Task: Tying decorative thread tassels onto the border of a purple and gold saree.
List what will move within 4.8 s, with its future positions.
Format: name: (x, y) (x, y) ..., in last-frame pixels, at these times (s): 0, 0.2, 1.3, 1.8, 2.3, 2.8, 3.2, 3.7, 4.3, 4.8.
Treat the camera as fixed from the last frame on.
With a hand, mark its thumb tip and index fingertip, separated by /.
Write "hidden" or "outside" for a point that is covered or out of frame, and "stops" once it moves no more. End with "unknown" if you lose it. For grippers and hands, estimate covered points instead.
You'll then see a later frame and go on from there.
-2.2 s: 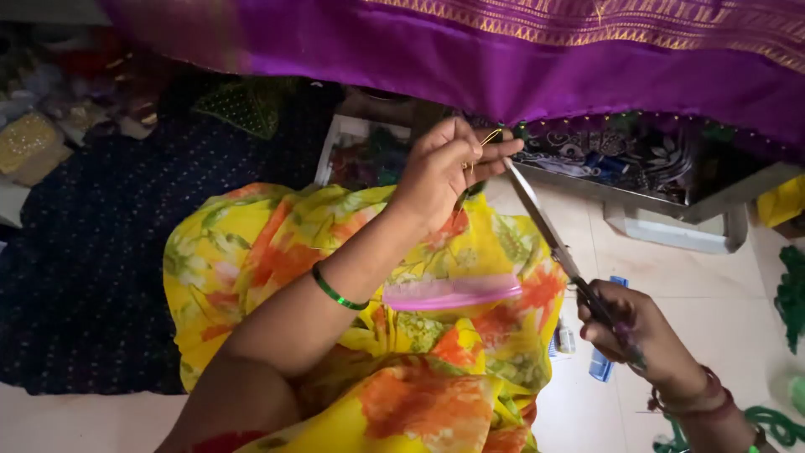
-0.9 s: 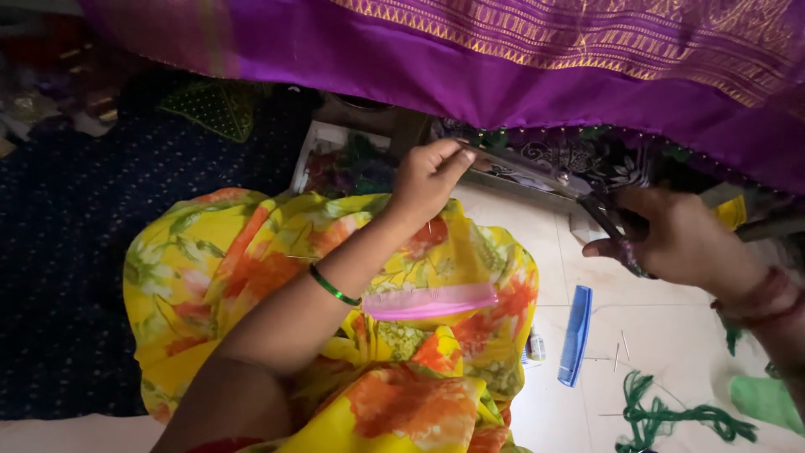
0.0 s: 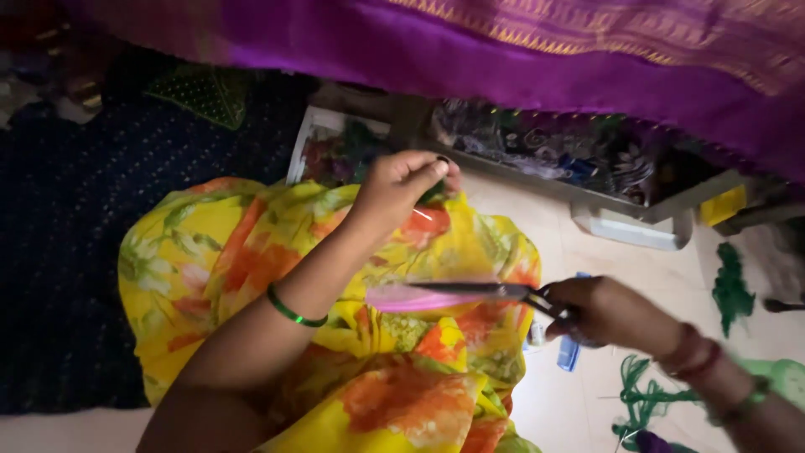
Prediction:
black-handled scissors: (518, 293) (473, 328) (485, 348) (485, 348) (485, 348) (485, 348) (485, 348) (485, 348) (507, 357) (641, 275)
green thread bundle with needle: (434, 189) (394, 232) hidden (503, 220) (633, 254) (614, 276) (628, 290) (532, 263) stops
purple and gold saree: (478, 48) (478, 48) (478, 48) (478, 48) (477, 67) (481, 74) (463, 70) (465, 78) (478, 86) (474, 81)
left hand: (442, 168)/(451, 173) (398, 211)/(411, 220) (376, 176)/(366, 175) (454, 247)/(443, 240) (522, 162)/(528, 153) (516, 159)/(531, 170) (514, 152)/(525, 153) (526, 155)/(534, 163) (511, 111)/(497, 141) (538, 143)/(536, 147)
right hand: (549, 336)/(541, 303) (512, 355)/(493, 336) (534, 155)/(544, 147) (631, 181)/(629, 182) (679, 239)/(689, 233) (671, 247)/(664, 250) (729, 263)/(731, 257) (484, 290)/(477, 270) (533, 387)/(523, 362) (641, 340)/(646, 317)

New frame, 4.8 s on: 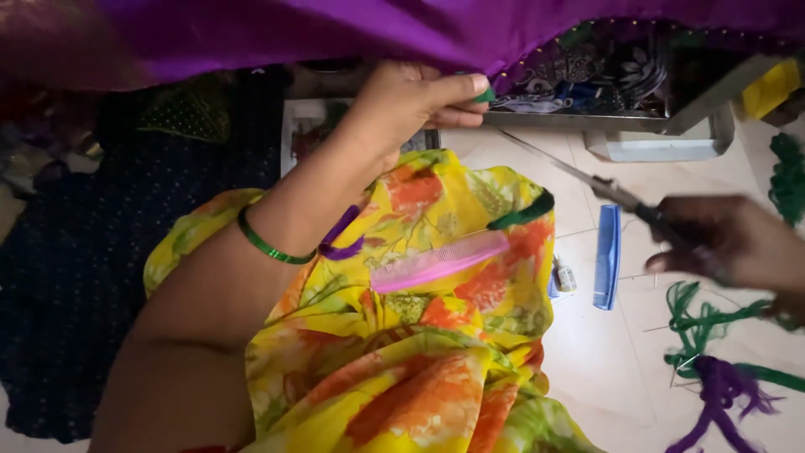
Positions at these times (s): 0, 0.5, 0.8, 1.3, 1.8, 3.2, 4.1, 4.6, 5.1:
black-handled scissors: (629, 201) (635, 155) (601, 221) (448, 285) (462, 291) stops
pink comb: (440, 262) (440, 262) (440, 262) (440, 262) (440, 262) (440, 262) (453, 247) (522, 208) (597, 196)
green thread bundle with needle: (525, 214) (525, 214) (525, 214) (525, 214) (508, 196) (165, 306) (218, 292) stops
purple thread bundle with needle: (337, 235) (337, 235) (337, 235) (337, 235) (337, 235) (286, 224) (285, 204) (301, 197) (383, 209)
purple and gold saree: (402, 28) (419, 21) (423, 21) (458, 55) (260, 59) stops
left hand: (477, 82)/(480, 86) (483, 91)/(482, 90) (462, 56)/(455, 64) (449, 70)/(453, 64) (271, 167)/(272, 146) (272, 228)/(271, 210) (226, 188)/(245, 172) (245, 168)/(259, 144) (452, 174)/(456, 170)
right hand: (640, 269)/(644, 245) (662, 225)/(682, 196) (622, 272)/(615, 239) (498, 301)/(468, 278) (466, 228)/(456, 221) (306, 225)/(283, 196) (492, 260)/(487, 243) (563, 239)/(556, 230) (577, 235)/(586, 227)

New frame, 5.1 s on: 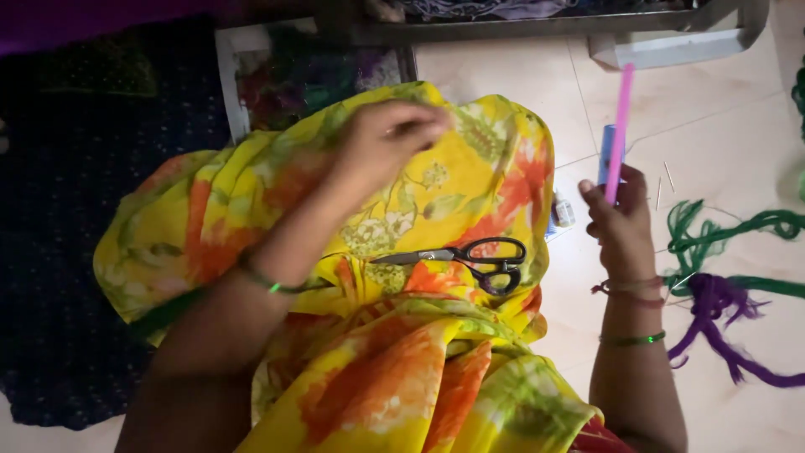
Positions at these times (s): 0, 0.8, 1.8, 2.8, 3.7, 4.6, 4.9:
pink comb: (619, 133) (565, 148) (620, 128) (448, 284) stops
purple thread bundle with needle: (359, 177) (475, 180) (430, 172) (495, 143) (463, 146) (411, 165) (429, 136)
purple and gold saree: (88, 18) (88, 18) (88, 18) (88, 18) outside outside outside
left hand: (442, 126)/(447, 119) (454, 194)/(455, 191) (412, 166)/(415, 160) (434, 178)/(422, 178) (398, 140)/(407, 137) (376, 128)/(411, 161) (403, 121)/(406, 163)
right hand: (592, 182)/(604, 170) (571, 203)/(578, 198) (605, 185)/(598, 185) (585, 75)/(579, 71) (458, 129)/(441, 136) (419, 139)/(416, 101) (544, 124)/(539, 133)

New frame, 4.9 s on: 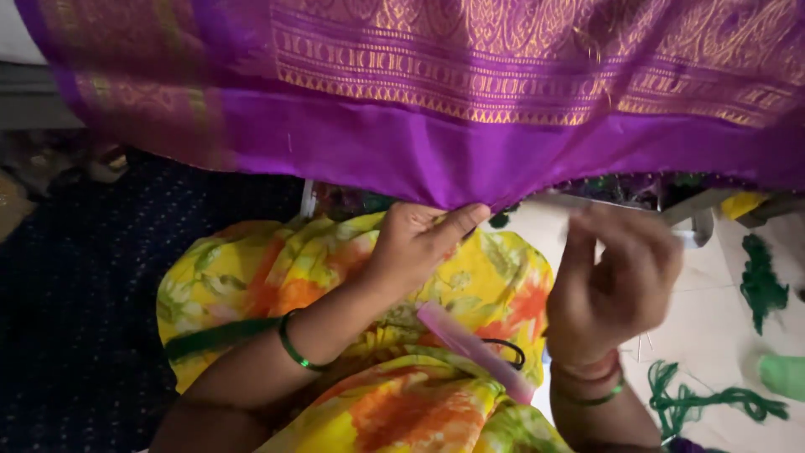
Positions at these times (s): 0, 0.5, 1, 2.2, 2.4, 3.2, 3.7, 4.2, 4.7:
pink comb: (474, 350) (474, 350) (474, 350) (474, 350) (474, 350) (474, 350) (459, 319) (550, 222) (541, 255)
purple thread bundle with needle: (470, 229) (477, 227) (498, 197) (478, 205) (477, 205) (474, 207) (468, 184) (463, 193) (467, 198)
purple and gold saree: (440, 94) (455, 94) (456, 93) (455, 92) (458, 89) (442, 141) (438, 125) (457, 95) (459, 94)
left hand: (477, 211)/(469, 240) (479, 190)/(490, 215) (480, 198)/(491, 204) (468, 188)/(460, 169) (490, 195)/(485, 211) (484, 181)/(481, 171) (476, 165)/(477, 173) (481, 169)/(485, 176) (480, 174)/(484, 183)
right hand: (582, 227)/(582, 231) (516, 202)/(528, 198) (590, 166)/(597, 158) (492, 195)/(476, 203) (491, 207)/(480, 200) (476, 221)/(477, 211) (476, 337)/(464, 305) (539, 224)/(523, 200) (524, 259)/(510, 248)

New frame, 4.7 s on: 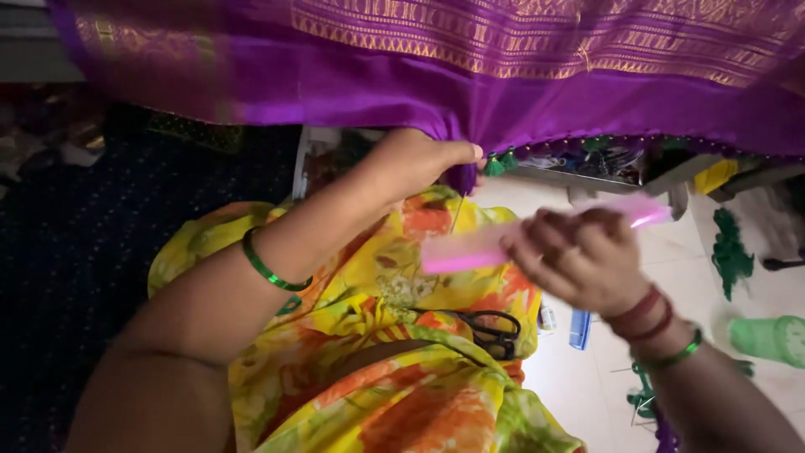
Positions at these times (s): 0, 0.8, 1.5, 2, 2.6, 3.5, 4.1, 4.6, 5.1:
pink comb: (543, 235) (445, 241) stops
purple thread bundle with needle: (463, 177) (463, 183) (477, 190) (483, 198) (476, 178) (481, 194) (476, 198) (465, 156) (472, 164)
purple and gold saree: (453, 69) (446, 59) (450, 59) (446, 62) (443, 66) (431, 79) (455, 72) (468, 43) (464, 57)
left hand: (477, 152)/(480, 162) (464, 197)/(465, 188) (479, 179)/(486, 178) (482, 186)/(487, 187) (468, 160)/(480, 166) (482, 173)/(493, 180) (496, 193)/(502, 170) (472, 158)/(475, 149) (486, 179)/(488, 175)
right hand: (523, 240)/(510, 228) (487, 166)/(474, 171) (582, 129)/(589, 116) (503, 229)/(507, 222) (755, 257)/(744, 253) (475, 237)/(496, 197) (535, 147)/(528, 139) (470, 128)/(458, 125) (497, 156)/(500, 137)

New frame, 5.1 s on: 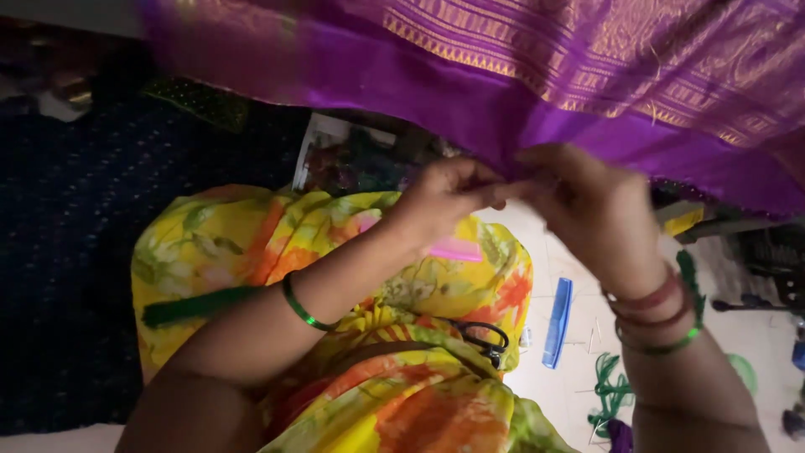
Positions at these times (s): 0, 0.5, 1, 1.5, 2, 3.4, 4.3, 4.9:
purple thread bundle with needle: (491, 179) (497, 188) (496, 192) (496, 196) hidden (495, 188) (495, 195) (497, 207)
purple and gold saree: (497, 76) (498, 76) (512, 65) (491, 79) (510, 64) (487, 77) (498, 82) (493, 88)
left hand: (501, 195)/(502, 192) (494, 189)/(493, 185) (500, 195)/(503, 179) (487, 200)/(491, 194) (486, 179)/(482, 177) (491, 183)/(481, 174) (499, 196)/(494, 195) (493, 212)/(492, 209)
right hand: (523, 176)/(530, 159) (537, 209)/(524, 201) (520, 174)/(507, 149) (536, 214)/(527, 204) (502, 160)/(492, 156) (509, 189)/(509, 188) (525, 200)/(518, 188) (542, 190)/(538, 188)

